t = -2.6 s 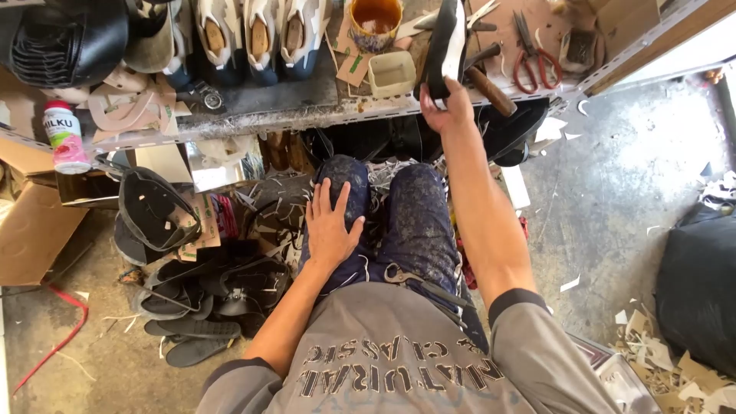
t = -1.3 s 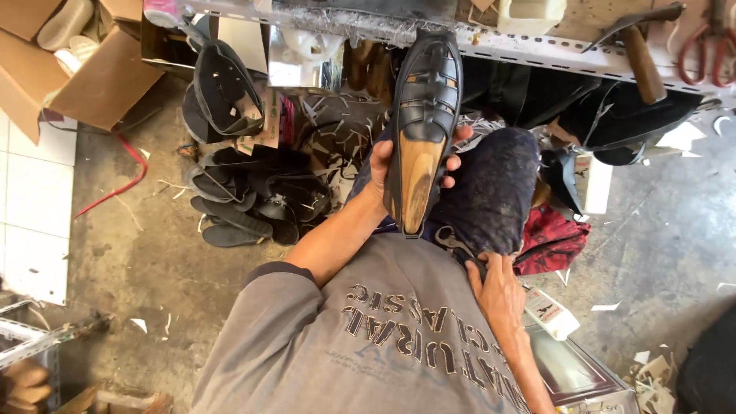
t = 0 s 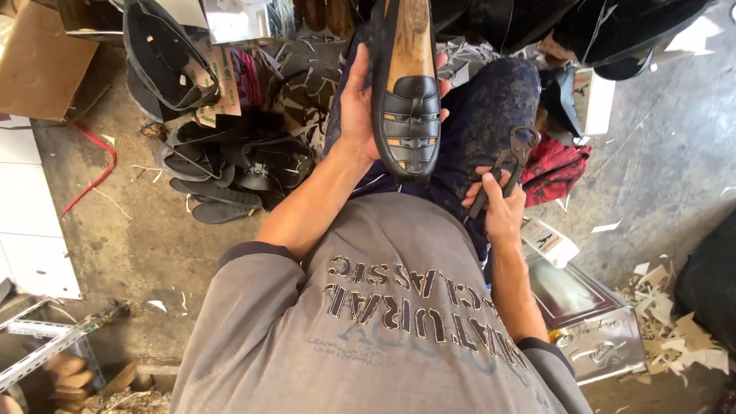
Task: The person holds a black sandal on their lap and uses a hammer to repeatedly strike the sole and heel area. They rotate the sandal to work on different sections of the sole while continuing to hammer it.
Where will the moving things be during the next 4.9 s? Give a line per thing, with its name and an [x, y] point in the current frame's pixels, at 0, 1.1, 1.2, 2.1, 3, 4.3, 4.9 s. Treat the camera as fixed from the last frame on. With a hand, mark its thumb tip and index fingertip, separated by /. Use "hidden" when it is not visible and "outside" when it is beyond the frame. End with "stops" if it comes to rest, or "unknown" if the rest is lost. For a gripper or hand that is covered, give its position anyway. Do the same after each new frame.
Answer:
black sandal on wooden last: [408, 86] [445, 111] [445, 111] [452, 103] [484, 160] [451, 91] [444, 133]
metal pincers with black handles: [504, 170] [524, 71] [518, 68] [520, 137] [509, 222] [733, 61] [475, 107]
left hand: [363, 48]/[436, 49] [396, 81]/[397, 82] [406, 72]/[407, 71] [463, 112]/[472, 65] [480, 176]/[499, 138] [468, 32]/[465, 36] [481, 118]/[491, 72]
right hand: [486, 173]/[478, 172] [472, 84]/[500, 71] [465, 76]/[497, 65] [502, 160]/[486, 147] [514, 238]/[473, 229] [704, 48]/[687, 78] [479, 91]/[491, 74]

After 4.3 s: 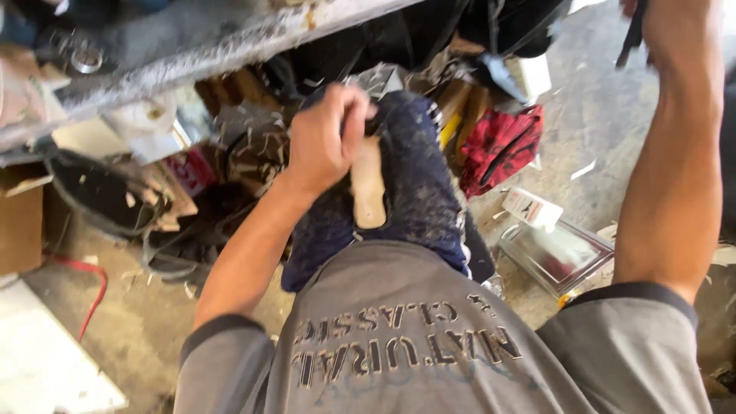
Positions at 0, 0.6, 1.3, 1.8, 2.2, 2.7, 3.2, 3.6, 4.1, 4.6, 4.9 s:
black sandal on wooden last: [368, 173] [379, 207] [378, 178] [375, 170] [351, 184] [289, 199] [317, 216] [304, 211] [316, 221] [308, 224] [300, 215]
metal pincers with black handles: [631, 34] [399, 171] [500, 84] [387, 179] [483, 89] [363, 243] [394, 280] [364, 233] [371, 278] [376, 254] [368, 248]
left hand: [363, 109]/[364, 108] [409, 176]/[402, 130] [396, 144]/[402, 125] [403, 143]/[406, 122] [366, 171]/[368, 129] [315, 196]/[295, 162] [343, 248]/[333, 209] [316, 221]/[307, 216] [338, 254]/[326, 224] [332, 263]/[284, 197] [318, 250]/[312, 222]
right hand: [601, 24]/[596, 55] [398, 151]/[401, 139] [465, 67]/[470, 63] [381, 153]/[399, 138] [447, 120]/[445, 90] [367, 271]/[341, 250] [405, 303]/[376, 303] [357, 240]/[356, 225] [383, 311]/[346, 296] [376, 279]/[358, 260] [364, 269]/[357, 249]

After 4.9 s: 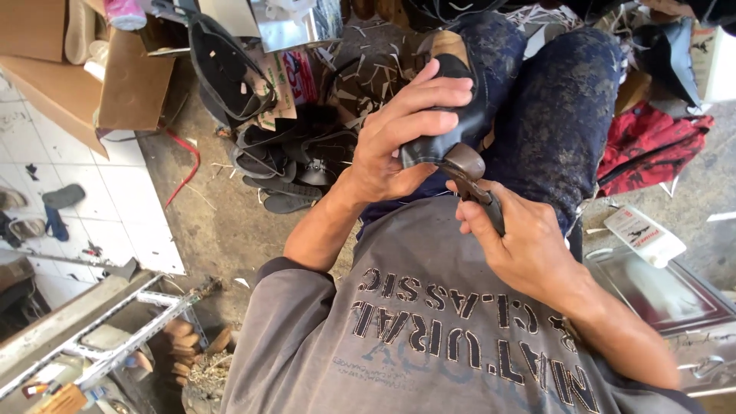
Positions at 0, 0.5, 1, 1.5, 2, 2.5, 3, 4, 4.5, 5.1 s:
black sandal on wooden last: [446, 106] [459, 113] [463, 118] [440, 104] [434, 101] [440, 103] [418, 107] [417, 92] [425, 101] [432, 116]
metal pincers with black handles: [475, 190] [488, 219] [496, 227] [472, 186] [463, 181] [465, 191] [439, 193] [435, 143] [459, 163] [461, 190]
left hand: [442, 158]/[451, 123] [455, 170]/[465, 139] [469, 176]/[472, 148] [449, 146]/[444, 95] [441, 134]/[437, 90] [446, 161]/[438, 102] [392, 149]/[409, 117] [366, 115]/[380, 72] [390, 132]/[406, 95] [409, 153]/[422, 110]
right hand: [465, 208]/[460, 188] [482, 245]/[456, 252] [493, 256]/[456, 238] [465, 209]/[455, 192] [455, 197]/[447, 183] [457, 206]/[457, 192] [433, 201]/[436, 184] [444, 164]/[439, 175] [473, 190]/[477, 155] [484, 220]/[487, 183]

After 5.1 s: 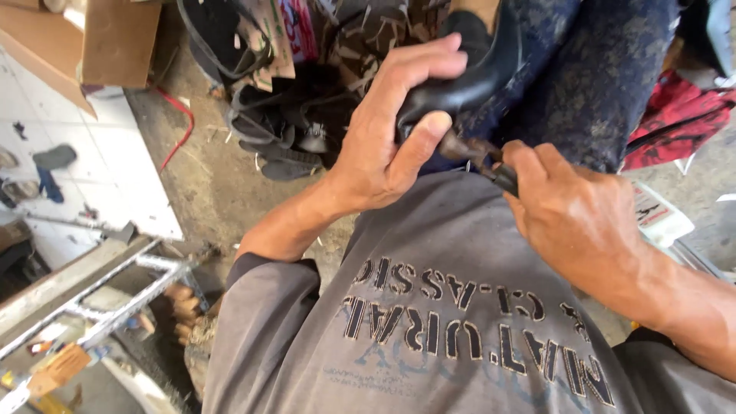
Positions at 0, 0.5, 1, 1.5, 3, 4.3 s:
black sandal on wooden last: [469, 71] [444, 52] [466, 59] [478, 61] [441, 70] [468, 20]
metal pincers with black handles: [483, 161] [508, 176] [453, 129] [475, 145] [427, 137] [542, 202]
left hand: [439, 116]/[456, 64] [396, 70]/[412, 23] [408, 95]/[420, 48] [426, 103]/[439, 62] [391, 95]/[389, 54] [450, 23]/outside
right hand: [506, 195]/[514, 154] [496, 179]/[496, 219] [464, 156]/[440, 114] [490, 174]/[480, 137] [434, 136]/[438, 125] outside

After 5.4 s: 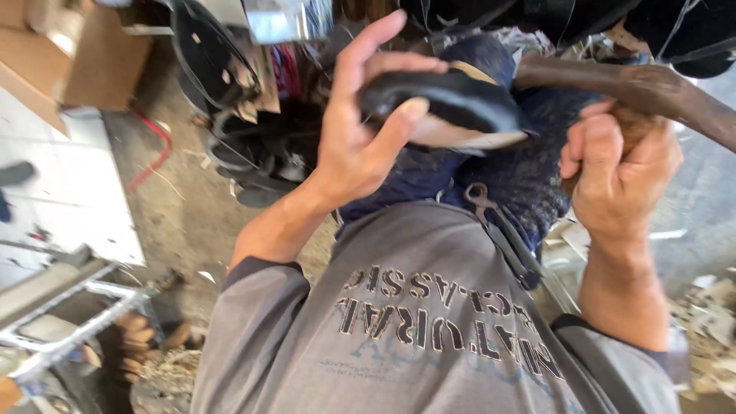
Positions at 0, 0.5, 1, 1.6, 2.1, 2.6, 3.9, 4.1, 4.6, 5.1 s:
black sandal on wooden last: [446, 106] [473, 139] [477, 136] [472, 129] [453, 150] [439, 151] [483, 122] [483, 125] [433, 100] [439, 101]
cobbler's hammer with wooden handle: [638, 106] [539, 125] [528, 145] [515, 128] [603, 148] [581, 201] [654, 187] [645, 187] hidden hidden
left hand: [421, 101]/[396, 20] [452, 103]/[458, 82] [456, 123]/[456, 84] [453, 121]/[451, 79] [405, 150]/[427, 99] [377, 132]/[435, 125] [504, 188]/[507, 130] [453, 197]/[455, 194] [398, 112]/[424, 82] [405, 59]/[462, 47]
right hand: [605, 112]/[590, 120] [514, 131]/[512, 127] [501, 137]/[523, 125] [483, 120]/[502, 119] [575, 152]/[574, 148] [549, 199]/[532, 211] [643, 180]/[630, 185] [632, 182]/[620, 186] unknown

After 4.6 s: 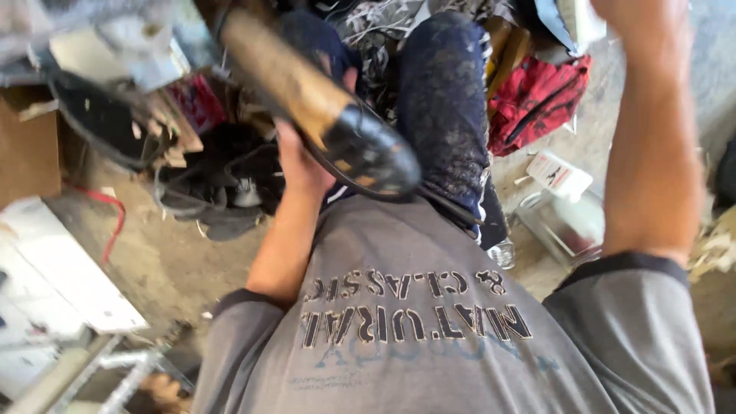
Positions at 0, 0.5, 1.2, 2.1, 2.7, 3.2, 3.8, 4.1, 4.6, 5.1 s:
black sandal on wooden last: [320, 106] [322, 107] [368, 98] [367, 91] [345, 89] [345, 87] [347, 98] [360, 103] [386, 116] [345, 90]
metal pincers with black handles: [449, 207] [449, 207] [480, 220] [444, 94] [387, 152] [396, 146] [400, 154] [399, 177] [434, 202] [399, 165]
left hand: [295, 126]/[312, 86] [273, 76]/[326, 45] [328, 120]/[397, 133] [377, 85]/[365, 41] [363, 107]/[349, 46] [365, 110]/[349, 58] [362, 132]/[355, 79] [372, 138]/[371, 106] [396, 151]/[401, 104] [363, 138]/[355, 70]

